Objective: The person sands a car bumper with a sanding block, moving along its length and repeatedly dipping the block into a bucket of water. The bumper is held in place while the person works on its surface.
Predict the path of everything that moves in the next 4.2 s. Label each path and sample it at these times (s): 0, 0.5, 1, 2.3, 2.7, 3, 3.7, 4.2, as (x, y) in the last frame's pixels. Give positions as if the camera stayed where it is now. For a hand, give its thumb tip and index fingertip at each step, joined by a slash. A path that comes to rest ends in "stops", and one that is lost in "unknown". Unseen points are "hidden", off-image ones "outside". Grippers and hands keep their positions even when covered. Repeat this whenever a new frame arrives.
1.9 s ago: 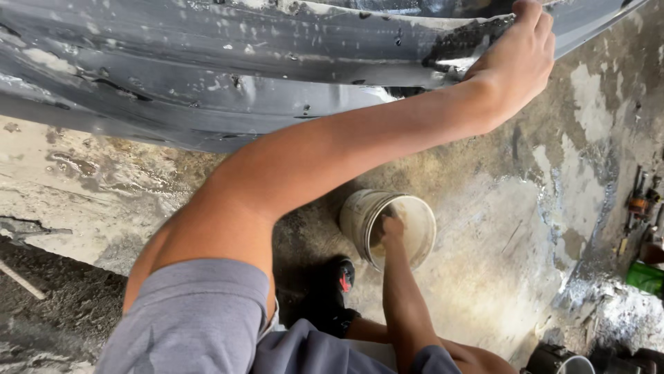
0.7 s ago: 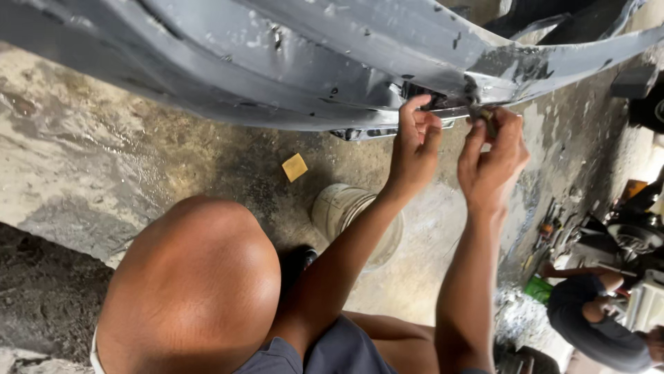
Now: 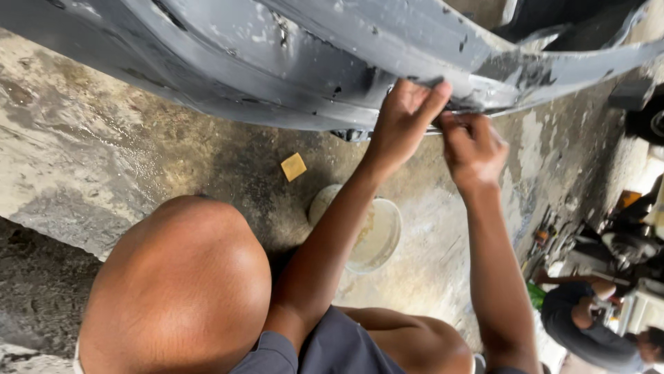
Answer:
black and yellow sanding block: (448, 121) (450, 123) (455, 123) (446, 124) (452, 116) (445, 117) (439, 111) (427, 111)
left hand: (445, 94)/(442, 73) (438, 92)/(437, 94) (434, 94)/(436, 72) (434, 109)/(403, 131) (433, 90)/(440, 76) (433, 89)/(426, 87) (436, 86)/(425, 85) (430, 85)/(420, 97)
right hand: (443, 133)/(438, 126) (456, 133)/(443, 124) (473, 133)/(447, 119) (477, 141)/(454, 123) (478, 126)/(452, 109) (463, 137)/(438, 119) (451, 123)/(433, 107) (431, 124)/(424, 102)

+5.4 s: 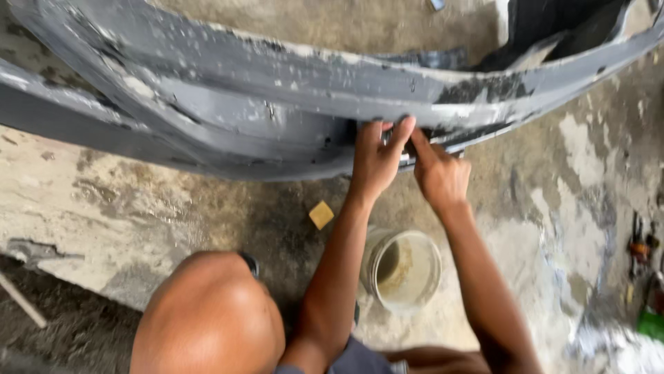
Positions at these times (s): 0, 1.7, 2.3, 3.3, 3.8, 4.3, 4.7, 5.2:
gray plastic car bumper: (405, 99) (387, 94) (346, 88) (339, 104) (338, 105) (338, 105) (328, 102) (330, 100)
black and yellow sanding block: (413, 148) (349, 150) (334, 149) hidden hidden hidden (371, 212) (316, 121)
left hand: (413, 123)/(405, 118) (342, 136)/(332, 126) (357, 158)/(338, 136) (339, 267)/(337, 259) (350, 252)/(348, 243) (346, 257)/(344, 249) (375, 219)/(378, 208) (320, 130)/(303, 102)
right hand: (424, 147)/(410, 123) (430, 127)/(441, 84) (400, 108)/(418, 48) (399, 117)/(420, 54) (400, 118)/(418, 57) (400, 118)/(419, 60) (393, 116)/(411, 58) (389, 122)/(409, 55)

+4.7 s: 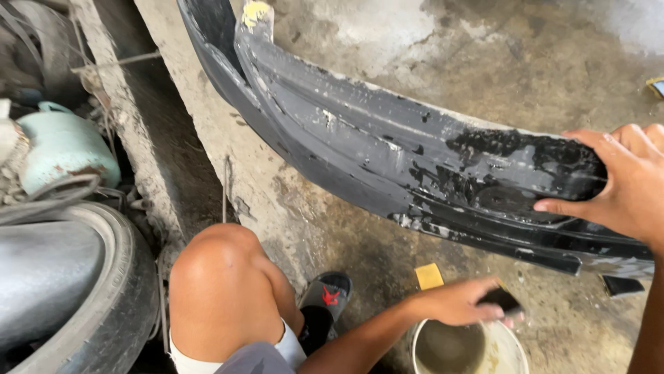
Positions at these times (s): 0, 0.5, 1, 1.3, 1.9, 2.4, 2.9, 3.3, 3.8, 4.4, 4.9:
black and yellow sanding block: (500, 302) (450, 183) (457, 200) (452, 188) (452, 184) (451, 178) (450, 194) (447, 190) (454, 194) (439, 193) (429, 181)
left hand: (502, 312)/(513, 303) (451, 190)/(443, 166) (456, 200)/(449, 167) (452, 192)/(455, 171) (468, 195)/(467, 180) (465, 184)/(468, 187) (449, 195)/(461, 196) (454, 196)/(466, 190) (456, 214)/(461, 196) (442, 197)/(451, 186) (441, 184)/(445, 202)
right hand: (547, 200)/(578, 144) (534, 202)/(568, 139) (536, 205)/(572, 141) (524, 200)/(554, 144) (532, 200)/(554, 141) (535, 200)/(557, 140) (523, 207)/(552, 151) (530, 209)/(558, 147) (535, 212)/(564, 146) (513, 209)/(550, 139) (512, 203)/(548, 142)

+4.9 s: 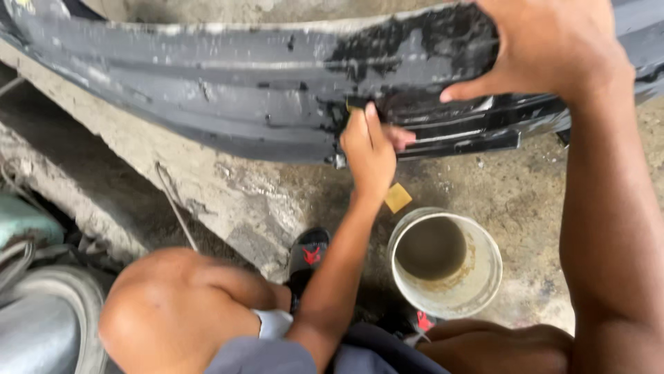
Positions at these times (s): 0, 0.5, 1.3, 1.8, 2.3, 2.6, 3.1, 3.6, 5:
gray plastic car bumper: (384, 83) (384, 87) (381, 85) (379, 84) (399, 81) (409, 79) (428, 75) (437, 77) (406, 82)
black and yellow sanding block: (358, 106) (365, 111) (359, 104) (368, 109) hidden hidden hidden (399, 111) (397, 144)
left hand: (370, 105)/(382, 122) (372, 113)/(383, 114) (368, 116)/(382, 111) (377, 119)/(374, 85) (437, 211)/(461, 190) (461, 258)/(473, 255) (463, 216)/(467, 208) (425, 135)/(394, 90) (426, 162)/(405, 126)

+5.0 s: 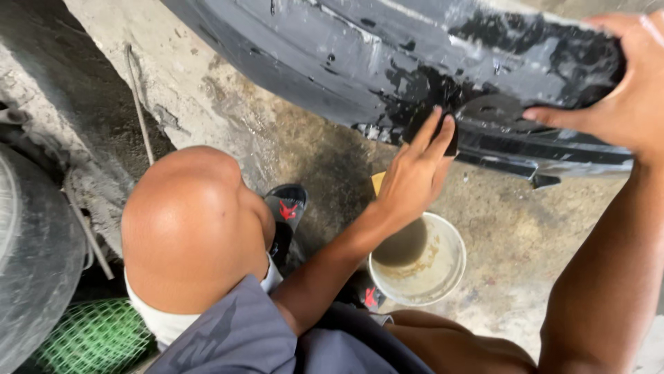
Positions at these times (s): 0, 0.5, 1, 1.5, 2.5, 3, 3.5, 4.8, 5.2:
gray plastic car bumper: (462, 71) (455, 62) (454, 64) (453, 66) (453, 64) (451, 64) (445, 62) (448, 58) (458, 58)
black and yellow sanding block: (431, 130) (413, 80) (420, 85) (430, 87) (437, 87) (436, 84) (425, 94) (421, 83) (436, 90)
left hand: (448, 158)/(449, 115) (424, 95)/(425, 69) (433, 97)/(435, 74) (438, 94)/(437, 77) (435, 115)/(445, 77) (432, 107)/(449, 71) (425, 120)/(439, 69) (420, 107)/(431, 75) (425, 123)/(439, 87)
right hand: (538, 112)/(594, 46) (534, 99)/(592, 44) (530, 104)/(582, 43) (527, 108)/(577, 37) (530, 107)/(583, 46) (521, 105)/(579, 40) (521, 104)/(580, 33) (521, 105)/(579, 36) (533, 100)/(595, 38)

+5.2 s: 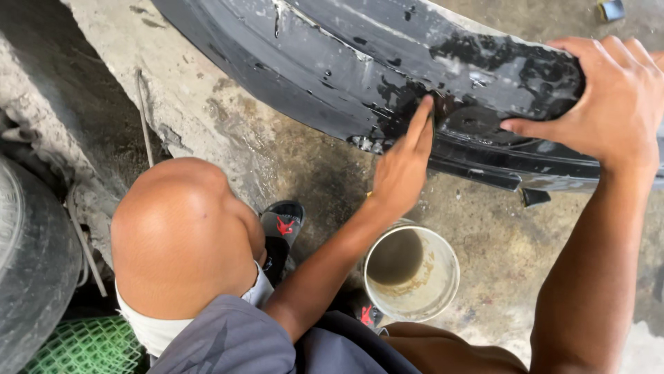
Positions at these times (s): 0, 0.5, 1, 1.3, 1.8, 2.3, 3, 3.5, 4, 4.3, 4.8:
gray plastic car bumper: (444, 83) (452, 87) (450, 83) (449, 77) (445, 82) (439, 87) (439, 85) (441, 75) (436, 79) (435, 86) (472, 83)
black and yellow sanding block: (425, 112) (423, 109) (429, 103) (420, 99) (423, 99) (417, 107) (409, 110) (412, 101) (407, 104) (414, 127) (441, 155)
left hand: (417, 142)/(428, 109) (436, 143)/(440, 102) (434, 128)/(442, 92) (431, 134)/(437, 88) (430, 129)/(439, 91) (422, 121)/(430, 91) (415, 134)/(428, 90) (414, 134)/(421, 87) (417, 140)/(419, 88) (417, 141)/(425, 91) (427, 188)/(444, 148)
right hand: (516, 120)/(566, 65) (517, 128)/(567, 65) (513, 127)/(569, 69) (514, 124)/(569, 67) (511, 128)/(562, 73) (507, 124)/(559, 69) (490, 127)/(544, 56) (493, 119)/(559, 46) (502, 111)/(559, 46) (504, 112)/(564, 51) (571, 94)/(609, 65)

